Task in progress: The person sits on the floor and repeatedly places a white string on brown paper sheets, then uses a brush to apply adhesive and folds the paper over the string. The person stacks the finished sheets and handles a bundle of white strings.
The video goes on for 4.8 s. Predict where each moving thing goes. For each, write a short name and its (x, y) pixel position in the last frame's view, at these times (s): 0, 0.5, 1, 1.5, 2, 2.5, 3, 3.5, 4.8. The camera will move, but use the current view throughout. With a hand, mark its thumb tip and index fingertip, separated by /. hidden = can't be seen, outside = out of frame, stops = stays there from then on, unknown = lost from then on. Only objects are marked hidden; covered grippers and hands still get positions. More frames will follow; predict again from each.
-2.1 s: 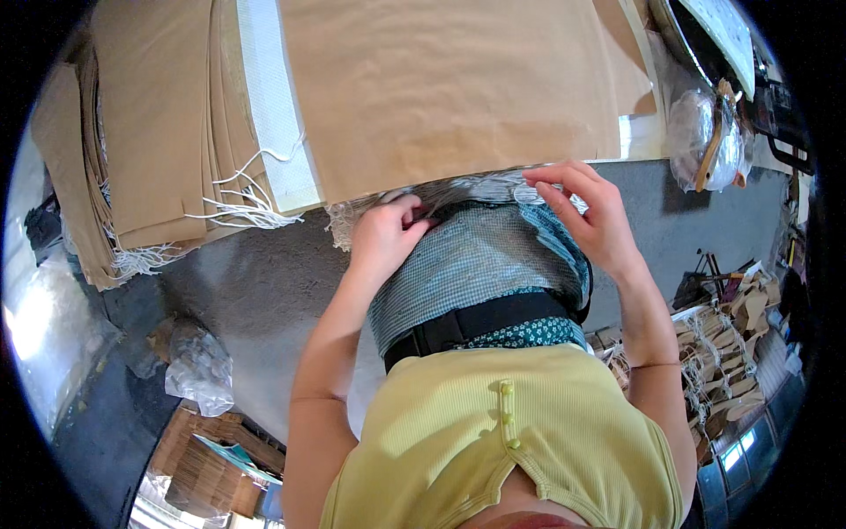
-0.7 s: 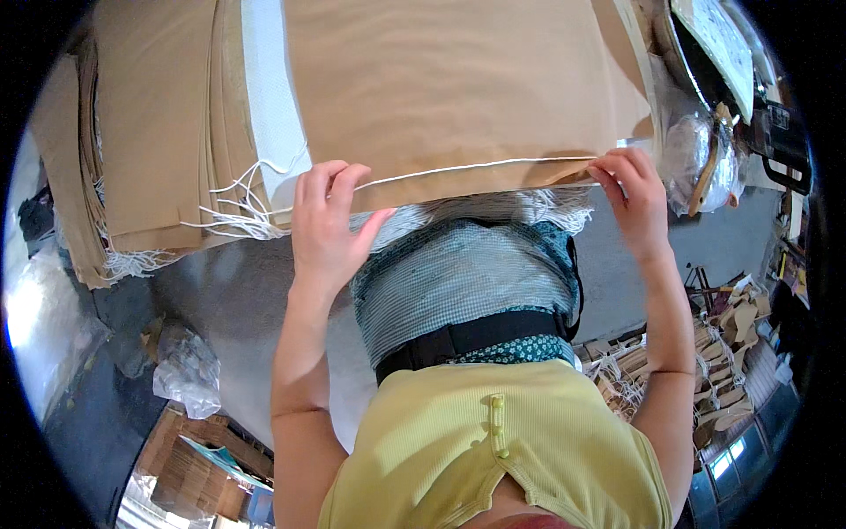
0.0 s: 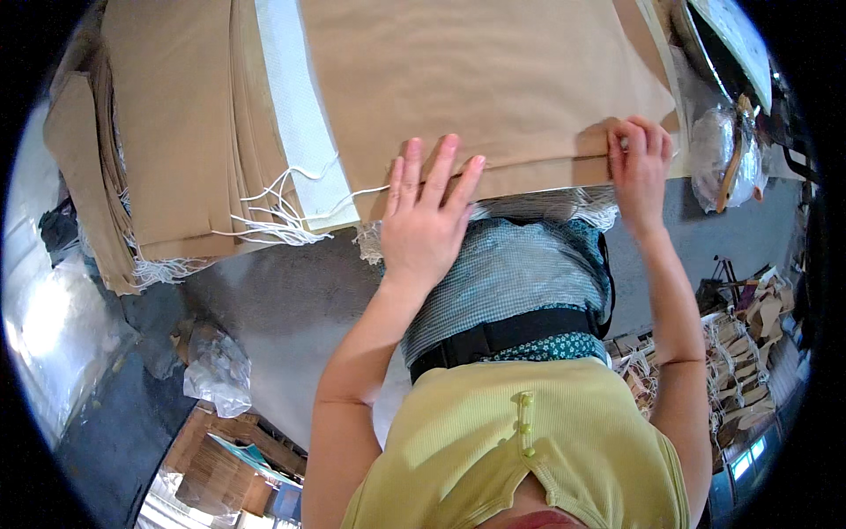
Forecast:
wooden-handled glue brush: (735, 156) (735, 156) (735, 156) (735, 156) (778, 137) (729, 141) (672, 156) (739, 164) (737, 170)
brown paper sheet: (476, 77) (463, 30) (217, 83) (167, 116) stops
brown paper sheet: hidden hidden outside outside outside (511, 49) (503, 71) (486, 79) (486, 79)
white string: (370, 190) (378, 195) (180, 298) hidden hidden hidden hidden hidden hidden
left hand: (467, 207)/(481, 158) (367, 196)/(341, 165) (180, 290)/(173, 284) (400, 189)/(382, 150) (445, 184)/(453, 170) (420, 210)/(421, 197) (414, 206)/(418, 197) (428, 242)/(425, 236) (421, 208)/(406, 176)
right hand: (617, 135)/(620, 125) (630, 160)/(638, 118) (434, 202)/(451, 199) (594, 158)/(579, 133) (759, 123)/(766, 123) (734, 134)/(723, 127) (652, 145)/(657, 142) (741, 173)/(742, 145) (623, 178)/(629, 162)

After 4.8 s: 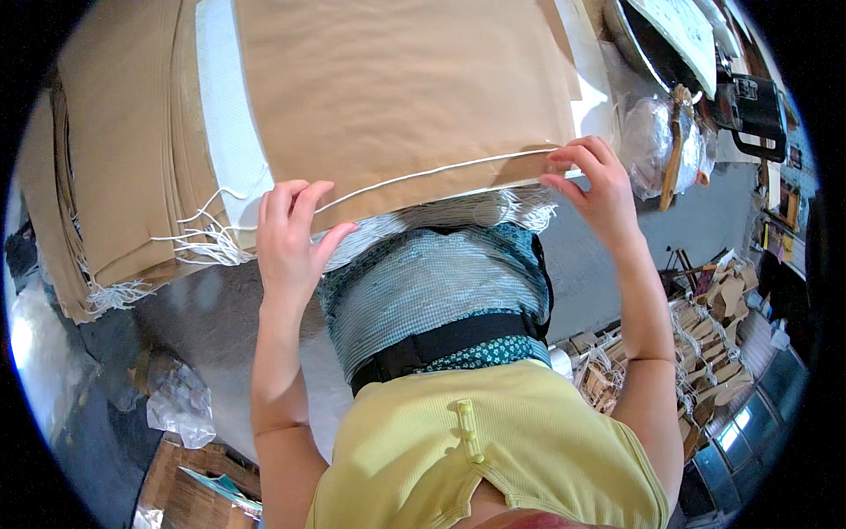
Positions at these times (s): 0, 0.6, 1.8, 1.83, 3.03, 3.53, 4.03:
wooden-handled glue brush: (675, 148) (675, 148) (675, 148) (675, 148) (714, 124) (702, 125) (569, 158)
brown paper sheet: (403, 79) (394, 84) (288, 70) (245, 99) (114, 132) stops
brown paper sheet: hidden hidden outside outside outside (418, 57) (418, 84)
white string: (430, 171) (250, 226) (246, 210) (225, 226) hidden hidden hidden
left hand: (344, 222)/(327, 191) (330, 194)/(321, 191) (220, 216)/(228, 214) (200, 237)/(207, 231) (312, 165)/(320, 150) (336, 226)/(340, 210) (340, 222)/(343, 208)
right hand: (550, 176)/(556, 160) (551, 132)/(556, 129) (506, 199)/(512, 201) (485, 206)/(492, 206) (692, 119)/(700, 111) (695, 114)/(685, 113) (544, 153)/(550, 150)

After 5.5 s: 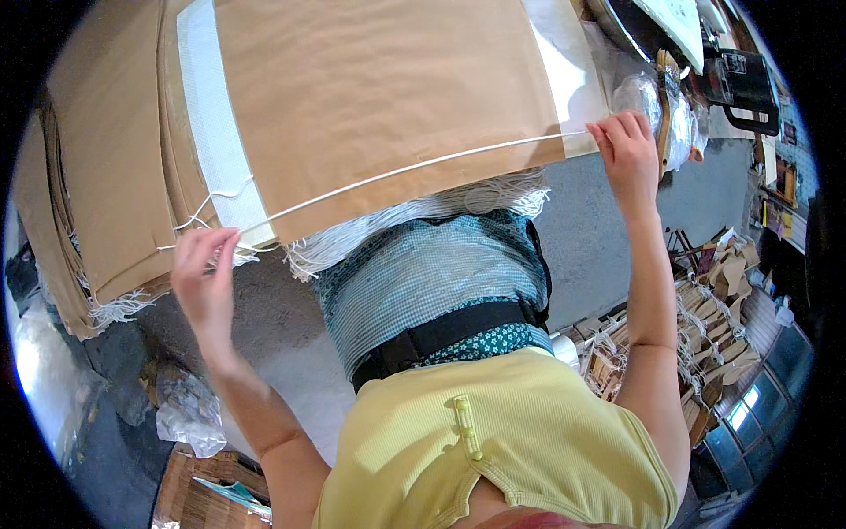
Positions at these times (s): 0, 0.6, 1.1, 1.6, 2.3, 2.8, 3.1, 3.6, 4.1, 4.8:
wooden-handled glue brush: (665, 112) (665, 112) (665, 112) (665, 112) (665, 112) (665, 112) (665, 112) (665, 112) (666, 111) (699, 83)
brown paper sheet: (390, 86) (381, 91) (382, 98) (375, 72) (121, 135) (104, 142) stops
stack of brown paper sheets: hidden hidden hidden hidden hidden hidden hidden hidden outside (203, 68)
white string: (410, 167) (323, 203) (296, 225) hidden hidden (184, 225) (184, 225) (184, 225) hidden hidden
left hand: (231, 240)/(228, 234) (326, 212)/(308, 204) (402, 214)/(412, 163) (330, 237)/(308, 185) (120, 341)/(117, 333) (265, 138)/(240, 107) (329, 101)/(314, 67) (322, 102)/(312, 69) (278, 67)/(256, 54) (336, 203)/(318, 198)
right hand: (596, 127)/(603, 126) (537, 131)/(544, 127) (530, 127)/(531, 115) (510, 165)/(514, 112) (288, 200)/(301, 194) (292, 21)/(286, 18) outside outside (657, 121)/(649, 95) (686, 68)/(680, 73)

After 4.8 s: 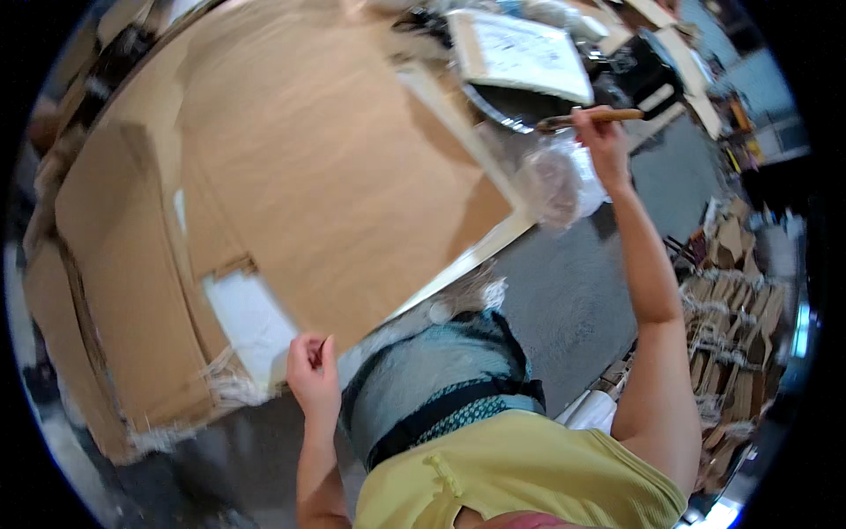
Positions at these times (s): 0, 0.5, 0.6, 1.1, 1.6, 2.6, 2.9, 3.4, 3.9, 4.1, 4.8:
wooden-handled glue brush: (590, 119) (425, 275) (434, 271) (586, 158) (568, 174) stops
brown paper sheet: (344, 179) (351, 247) (354, 243) (339, 256) (345, 247) (345, 247) (345, 247) (345, 247) (336, 243) (339, 243) (335, 231)
white string: hidden hidden hidden hidden hidden (371, 350) (391, 290) (389, 291) (263, 366) (269, 367) (273, 362)
left hand: (333, 340)/(318, 339) (342, 350)/(340, 342) (341, 349)/(340, 342) (307, 372)/(304, 369) (357, 365)/(355, 362) (243, 408)/(239, 404) (270, 365)/(266, 359) (334, 349)/(311, 317) (334, 341)/(315, 330) (320, 327)/(314, 325) (344, 353)/(321, 314)
right hand: (576, 113)/(575, 120) (417, 273)/(419, 271) (424, 272)/(428, 269) (575, 166)/(571, 147) (443, 293)/(429, 286) (498, 269)/(499, 281) (512, 206)/(518, 201) (475, 262)/(476, 251) (468, 232)/(471, 227) (462, 229)/(467, 222) (454, 279)/(440, 241)

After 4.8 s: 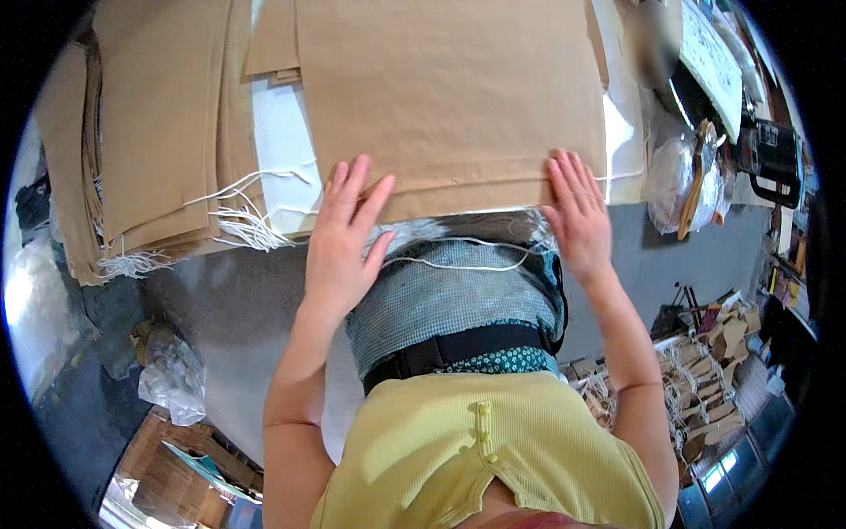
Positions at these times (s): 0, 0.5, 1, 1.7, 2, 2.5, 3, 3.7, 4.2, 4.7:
wooden-handled glue brush: (695, 181) (695, 181) (695, 181) (723, 172) (727, 153) (519, 199) (703, 187) (695, 189) stops
brown paper sheet: (449, 86) (343, 76) (142, 116) stops
brown paper sheet: hidden outside outside (482, 2) (489, 34) (474, 105) (449, 116) stops
white string: (297, 210) (249, 218) (176, 194) (107, 170) stops
white string: (456, 266) (456, 266) (456, 266) (456, 266) (456, 266) (456, 266) (456, 266) (437, 269) (442, 267) (435, 248)
left hand: (390, 229)/(387, 173) (199, 238)/(200, 229) (172, 207)/(158, 186) (417, 164)/(424, 151) (402, 234)/(407, 215) (382, 233)/(386, 221) (336, 227)/(340, 218) (375, 284)/(379, 278) (382, 276)/(383, 270) (254, 269)/(252, 264)
right hand: (542, 204)/(551, 158) (488, 229)/(492, 229) (370, 237)/(363, 233) (711, 167)/(721, 157) (724, 141)/(719, 146) (508, 195)/(516, 190) (689, 184)/(693, 169) (472, 269)/(463, 248) (489, 261)/(483, 237) (582, 223)/(569, 238)

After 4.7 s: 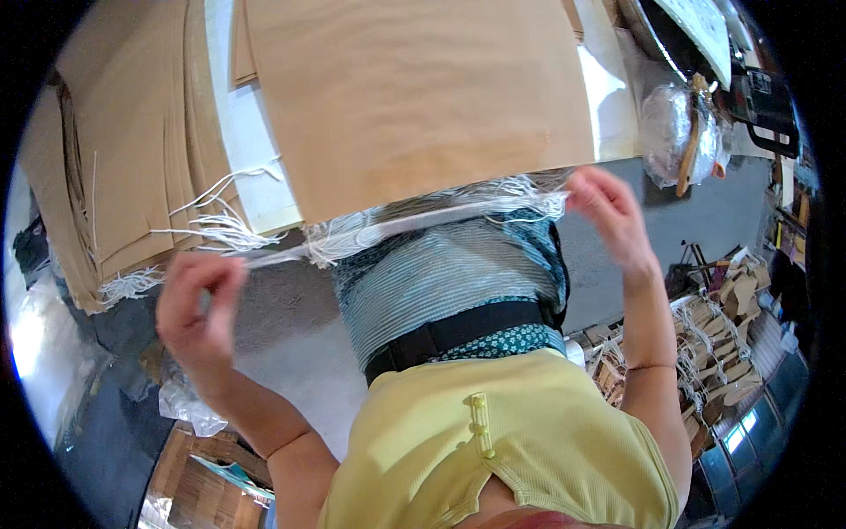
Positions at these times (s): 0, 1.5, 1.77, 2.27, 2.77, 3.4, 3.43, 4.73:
wooden-handled glue brush: (693, 136) (693, 136) (693, 136) (693, 136) (693, 136) (692, 132) (681, 115) (604, 126)
brown paper sheet: (420, 86) (414, 84) (415, 70) (364, 30) (100, 134) (111, 108) stops
stack of brown paper sheets: (242, 46) (242, 46) (242, 46) (242, 46) (242, 46) outside outside (418, 55)
white string: (403, 222) (317, 197) (307, 198) (278, 203) (246, 209) hidden hidden hidden
left hand: (234, 269)/(231, 264) (425, 204)/(433, 153) (400, 210)/(414, 157) (273, 193)/(274, 184) (116, 309)/(103, 310) (305, 63)/(311, 48) (305, 66)/(309, 50) (351, 194)/(361, 179)
right hand: (574, 181)/(562, 199) (566, 124)/(569, 116) (486, 190)/(474, 143) (550, 166)/(550, 170) (290, 225)/(294, 229) (696, 137)/(693, 111) (695, 128)/(693, 105) (580, 116)/(583, 115)

